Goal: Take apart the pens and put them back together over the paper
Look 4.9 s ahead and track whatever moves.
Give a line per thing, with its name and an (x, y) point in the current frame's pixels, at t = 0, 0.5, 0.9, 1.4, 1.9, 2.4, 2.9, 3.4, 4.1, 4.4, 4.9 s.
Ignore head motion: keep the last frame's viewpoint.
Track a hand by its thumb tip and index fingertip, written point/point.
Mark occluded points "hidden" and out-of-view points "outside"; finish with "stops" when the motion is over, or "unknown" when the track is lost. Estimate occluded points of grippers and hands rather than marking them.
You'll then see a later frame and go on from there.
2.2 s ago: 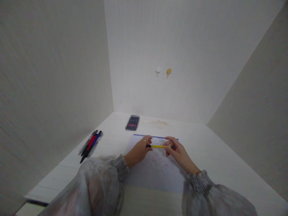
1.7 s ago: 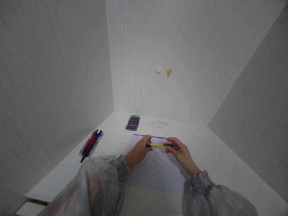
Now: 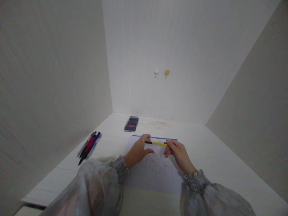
yellow and black pen: (158, 143) (160, 142) (160, 145) (162, 145) (171, 140) (186, 152) (185, 151) (185, 152) (182, 136) (177, 141) (176, 146)
left hand: (153, 151)/(151, 137) (147, 141)/(148, 141) (149, 145)/(149, 145) (151, 147)/(151, 147) (153, 153)/(151, 138) (146, 151)/(146, 147) (145, 151)/(146, 148) (145, 152)/(147, 148) stops
right hand: (169, 140)/(167, 147) (171, 139)/(170, 146) (170, 141)/(170, 149) (171, 140)/(171, 147) (180, 135)/(180, 138) (196, 141)/(194, 140) (195, 141)/(195, 141) (195, 141)/(194, 141) (195, 135)/(185, 136) (178, 138)/(181, 142) (168, 143)/(166, 144)

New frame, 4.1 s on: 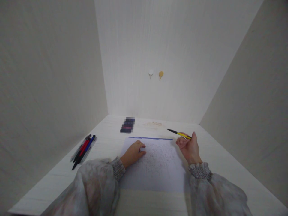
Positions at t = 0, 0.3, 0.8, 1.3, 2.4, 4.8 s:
yellow and black pen: (180, 134) (175, 139) (175, 144) (172, 145) (184, 140) hidden
left hand: (145, 152)/(146, 148) (145, 152)/(146, 148) (147, 152)/(147, 148) (147, 152)/(148, 148) (146, 152)/(147, 148) (97, 142)/(94, 143)
right hand: (192, 132)/(183, 134) (176, 136)/(179, 140) (167, 141)/(165, 142) (165, 143)/(163, 145) (179, 133)/(177, 133) unknown

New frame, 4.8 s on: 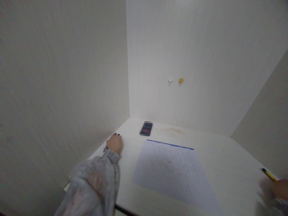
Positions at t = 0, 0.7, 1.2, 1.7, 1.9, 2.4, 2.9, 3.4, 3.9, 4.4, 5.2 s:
clear pen barrel: hidden (149, 142) (162, 145) (176, 147) (174, 148) (172, 150) (170, 153) (169, 151) (177, 154) (176, 152) hidden
black ink refill: hidden hidden hidden hidden hidden (160, 147) (158, 147) (157, 145) (154, 147) (159, 156) (159, 156)
clear pen tip section: hidden hidden hidden (163, 153) (159, 150) (152, 144) (151, 143) (149, 141) (148, 142) (148, 143) hidden
left hand: (119, 139)/(118, 139) (150, 139)/(149, 143) (160, 144)/(162, 149) (164, 154)/(162, 156) (161, 150)/(160, 150) (153, 140)/(152, 147) (152, 138)/(151, 144) (150, 137)/(149, 142) (149, 137)/(147, 142) (149, 137)/(146, 139) (151, 148)/(148, 146)

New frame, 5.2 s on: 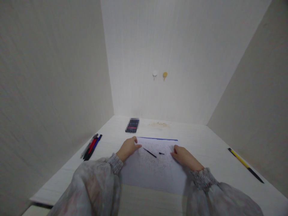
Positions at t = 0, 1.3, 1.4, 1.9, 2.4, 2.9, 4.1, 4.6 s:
black ink refill: (150, 152) (159, 156) (157, 154) stops
small black pen clicker: (161, 154) (161, 154) (161, 154) (162, 153) (165, 149) (162, 151) hidden (167, 155)
left hand: (141, 145)/(137, 144) (145, 152)/(145, 154) (146, 153)/(146, 156) (147, 155)/(147, 159) (148, 151)/(149, 152) (152, 159)/(152, 155) (149, 155)/(149, 154) (134, 144)/(131, 142)
right hand: (172, 153)/(175, 153) (165, 169)/(165, 171) (163, 167)/(163, 170) (164, 154)/(161, 151) (163, 150)/(160, 149) (162, 148)/(162, 149) (166, 149)/(166, 152) (176, 152)/(177, 153)

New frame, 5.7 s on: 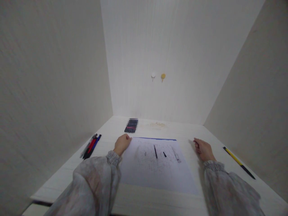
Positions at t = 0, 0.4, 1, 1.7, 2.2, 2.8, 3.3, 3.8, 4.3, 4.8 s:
black ink refill: (156, 152) (156, 152) (154, 151) (149, 148) (150, 148) (153, 143) (148, 150) (148, 149) (149, 146) (153, 149)
clear pen tip section: (137, 151) (137, 151) hidden hidden hidden hidden (140, 136) (140, 136) (142, 137) (147, 151)
small pen spring: (145, 154) (145, 154) (145, 147) (145, 139) (146, 140) hidden hidden hidden hidden hidden
left hand: (131, 138)/(128, 141) (137, 138)/(135, 140) (146, 154)/(144, 152) (143, 135)/(144, 135) (145, 136)/(146, 138) (143, 143)/(137, 142) (139, 130)/(140, 133) (139, 130)/(138, 132) (140, 131)/(140, 133) (153, 154)/(153, 150)

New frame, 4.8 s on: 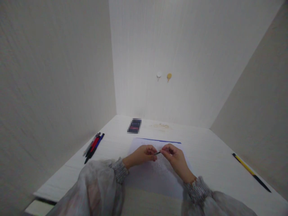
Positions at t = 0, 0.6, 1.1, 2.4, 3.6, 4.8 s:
black ink refill: (157, 153) (150, 142) (149, 144) (147, 141) (150, 146) (143, 139)
small black pen clicker: hidden hidden (165, 152) (159, 147) (159, 152) hidden
clear pen tip section: (151, 155) (148, 147) (147, 149) hidden hidden hidden
left hand: (157, 158)/(157, 154) (156, 149)/(155, 147) (156, 149)/(154, 150) (156, 147)/(157, 148) (158, 153)/(157, 156) (152, 142)/(150, 142)
right hand: (162, 150)/(162, 151) (170, 156)/(170, 157) (167, 155)/(167, 156) (162, 150)/(161, 151) (161, 152)/(159, 153) (178, 154)/(180, 154)

